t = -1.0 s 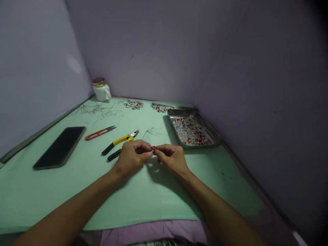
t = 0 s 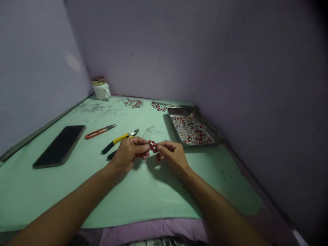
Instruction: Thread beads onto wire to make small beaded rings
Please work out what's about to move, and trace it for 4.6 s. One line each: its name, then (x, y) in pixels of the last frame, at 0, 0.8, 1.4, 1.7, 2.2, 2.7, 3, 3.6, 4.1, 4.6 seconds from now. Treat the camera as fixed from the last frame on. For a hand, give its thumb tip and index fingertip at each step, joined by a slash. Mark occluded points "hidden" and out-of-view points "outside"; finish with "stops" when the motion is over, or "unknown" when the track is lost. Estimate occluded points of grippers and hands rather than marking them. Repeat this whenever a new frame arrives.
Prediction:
left hand: (151, 147)/(151, 146) (149, 148)/(150, 149) (154, 152)/(154, 149) (154, 153)/(154, 153) (150, 150)/(156, 150) (152, 149)/(154, 150) (151, 151)/(155, 151) (152, 146)/(153, 145) (151, 147)/(153, 146) (151, 149)/(152, 149)
right hand: (156, 146)/(154, 148) (153, 149)/(150, 147) (155, 149)/(154, 147) (156, 151)/(154, 142) (155, 147)/(156, 150) (154, 150)/(155, 148) (154, 149)/(154, 150) (154, 148)/(153, 150) (154, 149)/(153, 152) (153, 152)/(153, 155)

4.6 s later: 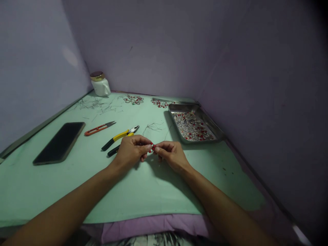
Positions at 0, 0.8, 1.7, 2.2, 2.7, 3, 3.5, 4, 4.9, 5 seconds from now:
right hand: (153, 148)/(153, 152) (154, 151)/(151, 153) (152, 152)/(153, 154) (154, 145)/(152, 145) (155, 145)/(153, 144) (155, 145)/(155, 147) (153, 148)/(155, 149) (153, 145)/(155, 147) (153, 148)/(157, 150) (153, 148)/(156, 150)

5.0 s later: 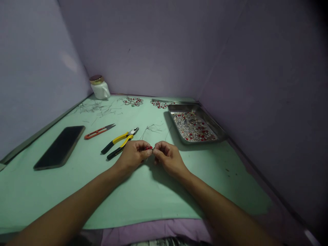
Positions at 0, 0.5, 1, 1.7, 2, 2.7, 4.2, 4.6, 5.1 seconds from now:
left hand: (153, 153)/(151, 152) (154, 149)/(151, 149) (150, 149)/(151, 148) (150, 146)/(150, 145) (153, 148)/(152, 146) (149, 144)/(149, 146) (149, 149)/(146, 152) (148, 145)/(147, 150) (149, 148)/(151, 143)
right hand: (152, 150)/(155, 153) (153, 148)/(155, 150) (152, 149)/(149, 144) (155, 142)/(153, 143) (151, 147)/(153, 148) (154, 145)/(152, 143) (152, 149)/(152, 151) (153, 153)/(150, 149) (152, 149)/(152, 148)

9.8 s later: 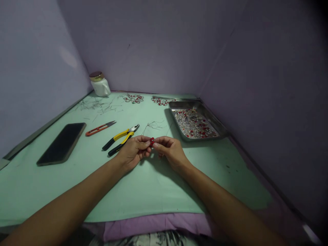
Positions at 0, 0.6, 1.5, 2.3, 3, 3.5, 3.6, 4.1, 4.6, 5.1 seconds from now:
left hand: (151, 144)/(150, 141) (152, 145)/(153, 145) (153, 145)/(153, 147) (152, 143)/(153, 145) (156, 142)/(153, 137) (156, 142)/(154, 139) (156, 143)/(154, 138) (156, 142)/(154, 138) (156, 143)/(155, 139) (153, 140)/(155, 135)

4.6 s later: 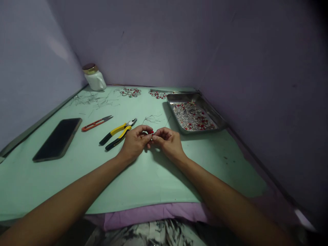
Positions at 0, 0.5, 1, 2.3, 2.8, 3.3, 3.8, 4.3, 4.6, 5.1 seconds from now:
left hand: (153, 137)/(153, 132) (150, 134)/(152, 129) (151, 136)/(152, 130) (151, 136)/(150, 134) (149, 133)/(147, 130) (149, 139)/(151, 138) (149, 138)/(151, 138) (149, 139)/(151, 142) (151, 136)/(151, 135) (146, 132)/(149, 130)
right hand: (152, 137)/(155, 137) (154, 134)/(154, 133) (153, 133)/(153, 135) (149, 137)/(149, 139) (153, 133)/(153, 134) (151, 135)/(152, 135) (152, 135)/(152, 135) (152, 136)/(151, 136) (153, 133)/(153, 133) (154, 133)/(153, 131)

